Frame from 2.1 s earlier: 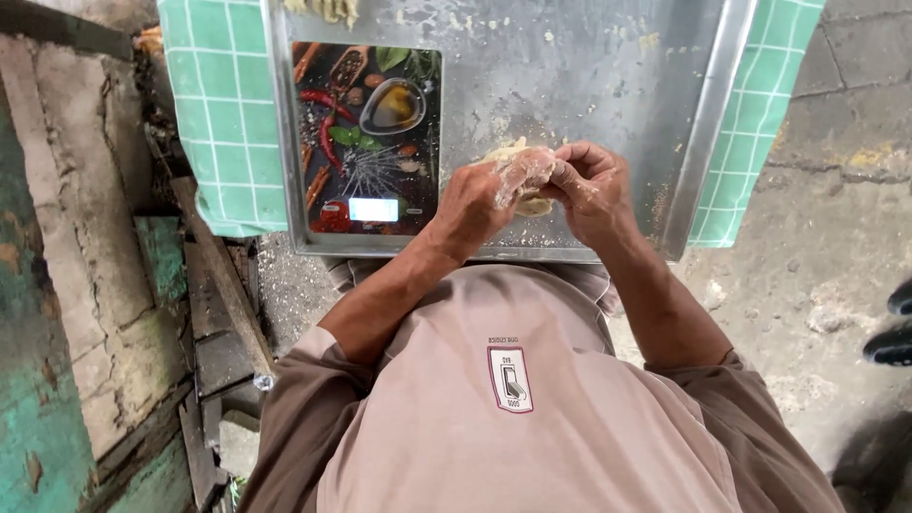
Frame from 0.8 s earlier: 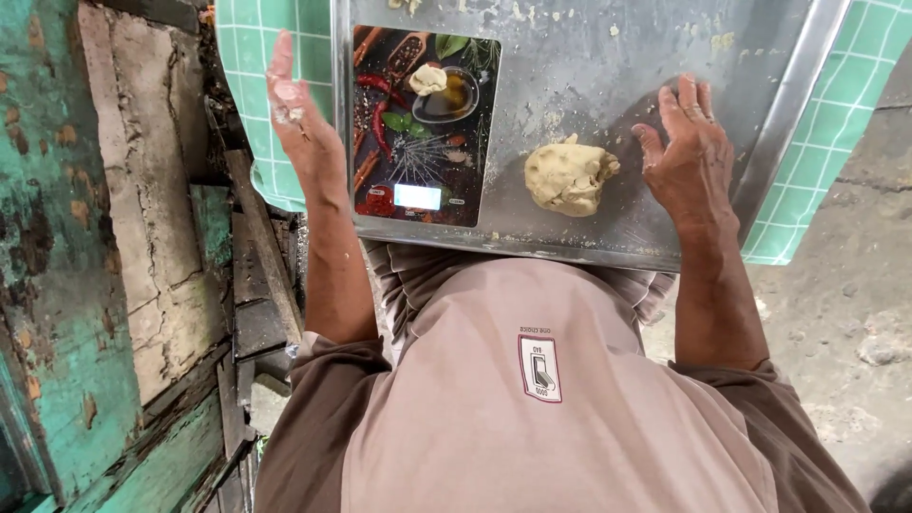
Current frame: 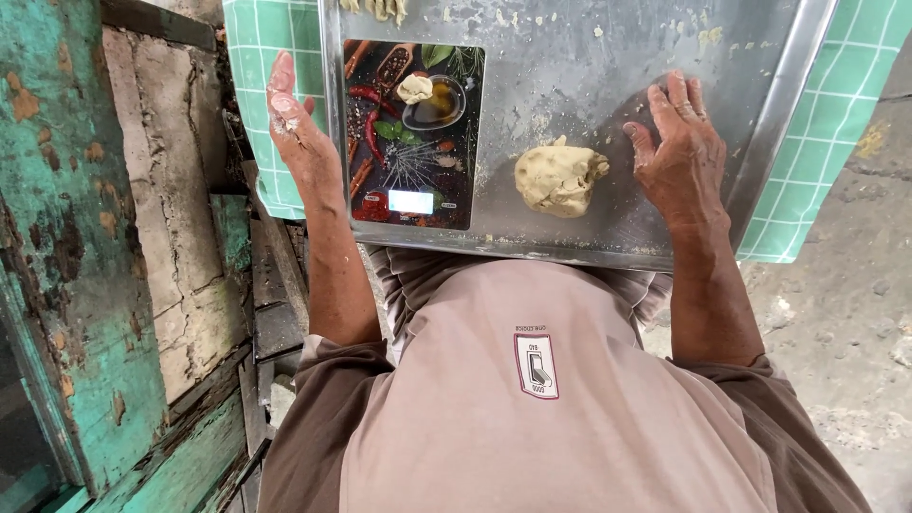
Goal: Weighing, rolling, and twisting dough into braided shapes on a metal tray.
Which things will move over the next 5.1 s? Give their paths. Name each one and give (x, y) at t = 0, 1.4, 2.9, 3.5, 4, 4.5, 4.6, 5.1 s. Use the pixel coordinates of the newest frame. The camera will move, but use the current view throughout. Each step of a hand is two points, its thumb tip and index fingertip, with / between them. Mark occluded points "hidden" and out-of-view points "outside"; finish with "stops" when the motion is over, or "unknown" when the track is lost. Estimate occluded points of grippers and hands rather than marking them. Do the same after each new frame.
small piece of dough: (415, 88) (526, 177) (408, 103) (422, 104) (530, 178) (547, 186) (555, 174) (545, 165)
left hand: (281, 105)/(288, 61) (528, 190)/(527, 176) (338, 115)/(333, 69) (424, 114)/(417, 107) (533, 191)/(526, 165) (553, 190)/(551, 195) (549, 179)/(549, 187) (541, 163)/(542, 155)
right hand: (631, 128)/(655, 88) (548, 184)/(554, 173) (621, 139)/(636, 107) (578, 144)/(581, 121) (538, 181)/(532, 166) (554, 193)/(559, 174) (560, 183)/(559, 163) (551, 174)/(560, 160)

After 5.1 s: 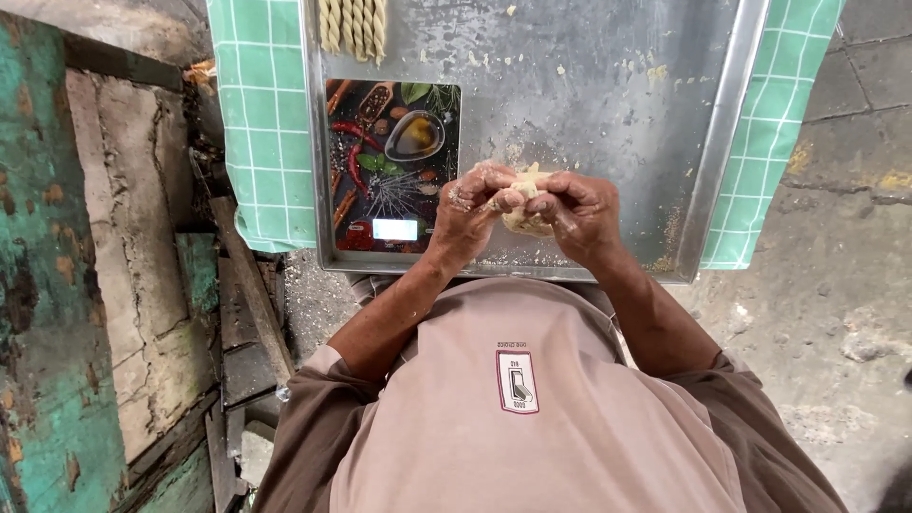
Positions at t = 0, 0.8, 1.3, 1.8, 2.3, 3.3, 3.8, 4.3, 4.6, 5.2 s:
small piece of dough: (524, 191) (526, 194) (531, 201) (524, 206) (541, 200) (535, 192) (530, 201) (515, 203) (522, 211) (539, 189)
left hand: (522, 189)/(522, 181) (530, 197)/(525, 183) (529, 213)/(538, 185) (521, 204)/(525, 198) (542, 210)/(537, 210) (539, 201)/(529, 186) (533, 217)/(524, 187) (512, 209)/(504, 208) (528, 216)/(522, 201) (536, 188)/(538, 181)
right hand: (530, 199)/(538, 186) (529, 195)/(532, 189) (532, 208)/(541, 186) (534, 209)/(537, 194) (556, 200)/(544, 188) (537, 208)/(543, 183) (530, 214)/(542, 186) (511, 213)/(515, 198) (527, 215)/(526, 200) (543, 184)/(540, 180)

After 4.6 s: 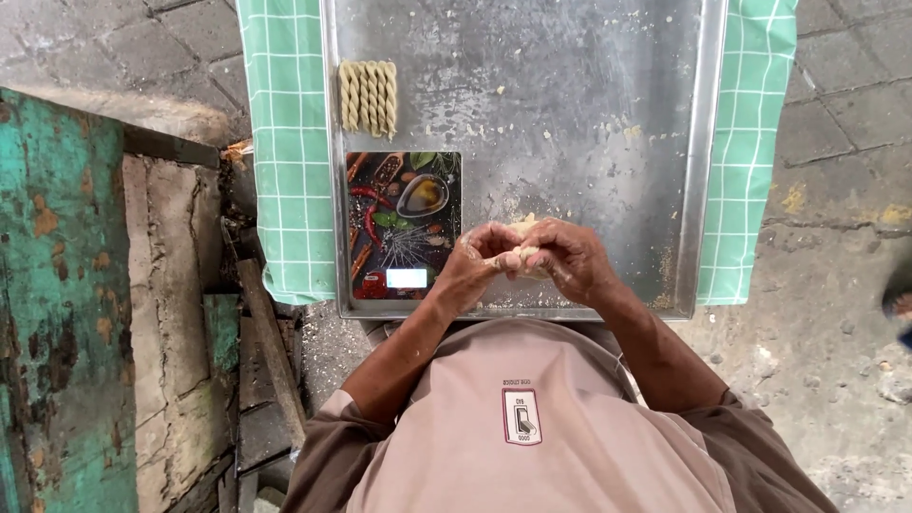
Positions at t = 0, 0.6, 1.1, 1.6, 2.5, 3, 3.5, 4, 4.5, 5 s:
small piece of dough: (522, 255) (535, 234) (534, 233) (534, 233) (521, 233) (546, 241) (551, 234) (547, 232) (547, 232) (545, 243)
left hand: (526, 259)/(521, 246) (531, 234)/(534, 228) (532, 229)/(537, 230) (531, 241)/(533, 254) (514, 225)/(519, 224) (540, 238)/(547, 237) (545, 227)/(546, 224) (541, 220)/(542, 222) (545, 235)/(543, 227) (537, 234)/(538, 244)
right hand: (525, 258)/(524, 244) (538, 230)/(536, 227) (540, 242)/(543, 231) (551, 228)/(547, 221) (528, 235)/(532, 229) (551, 239)/(557, 230) (555, 226)/(551, 219) (558, 228)/(551, 218) (557, 220)/(555, 215) (542, 257)/(549, 231)

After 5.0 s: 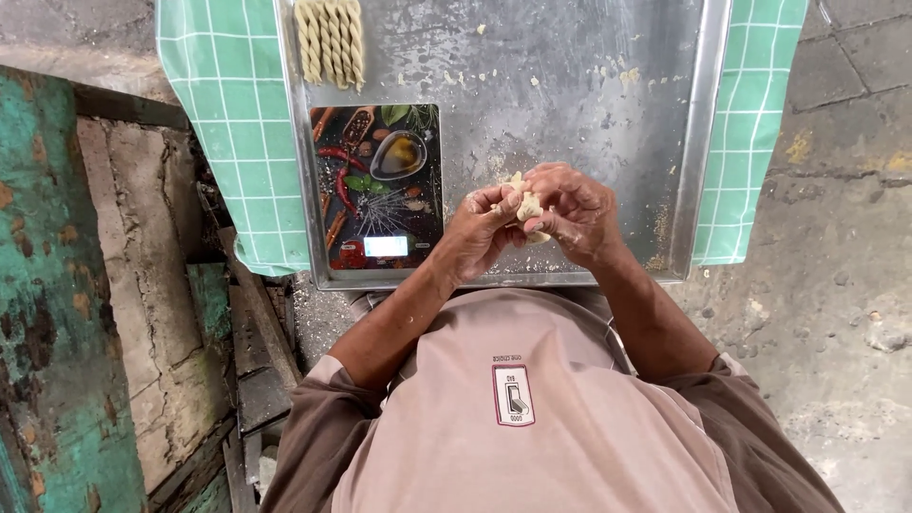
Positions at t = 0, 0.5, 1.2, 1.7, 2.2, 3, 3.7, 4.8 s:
small piece of dough: (529, 207) (524, 194) (542, 207) (539, 196) (529, 196) (531, 208) (547, 200) hidden
left hand: (521, 196)/(522, 207) (518, 198)/(523, 185) (533, 201)/(536, 189) (541, 206)/(541, 177) (524, 192)/(525, 194) (528, 214)/(527, 206) (538, 209)/(543, 196) (329, 113)/(275, 93)
right hand: (526, 222)/(534, 192) (534, 196)/(534, 187) (544, 210)/(544, 196) (551, 187)/(552, 171) (538, 193)/(538, 179) (525, 226)/(530, 195) (547, 202)/(545, 201) (549, 49)/outside

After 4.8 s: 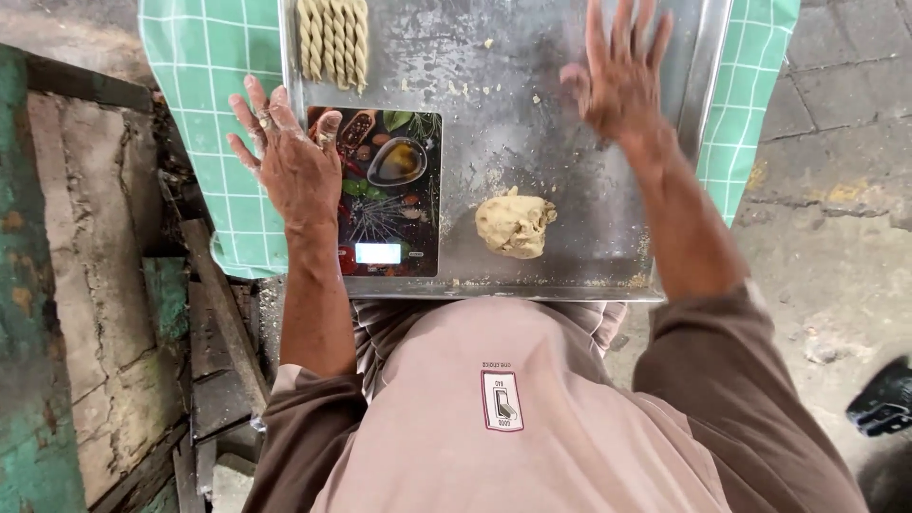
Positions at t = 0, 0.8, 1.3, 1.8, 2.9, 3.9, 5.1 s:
small piece of dough: hidden hidden hidden hidden hidden (596, 89) (580, 111)

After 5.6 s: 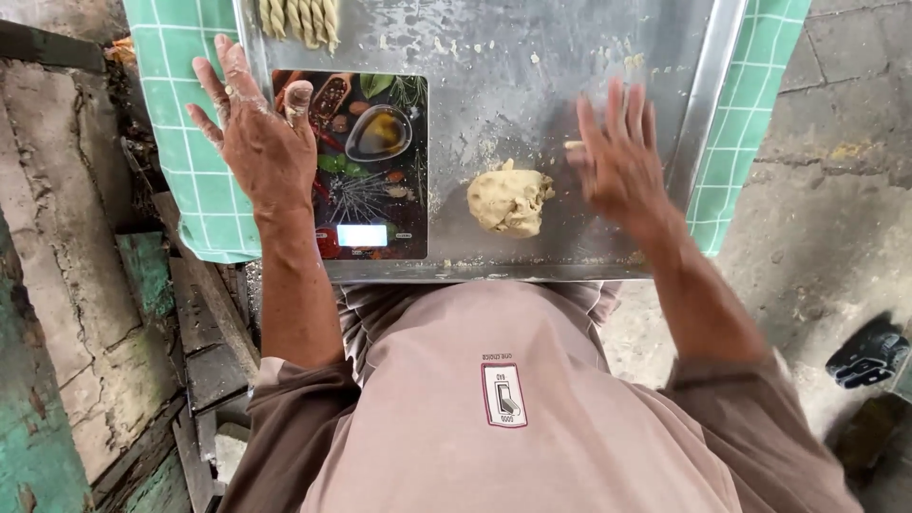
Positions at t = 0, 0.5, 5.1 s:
small piece of dough: (584, 145) (577, 93) (605, 69)
right hand: (571, 150)/(584, 94) (524, 14)/outside (544, 46)/outside

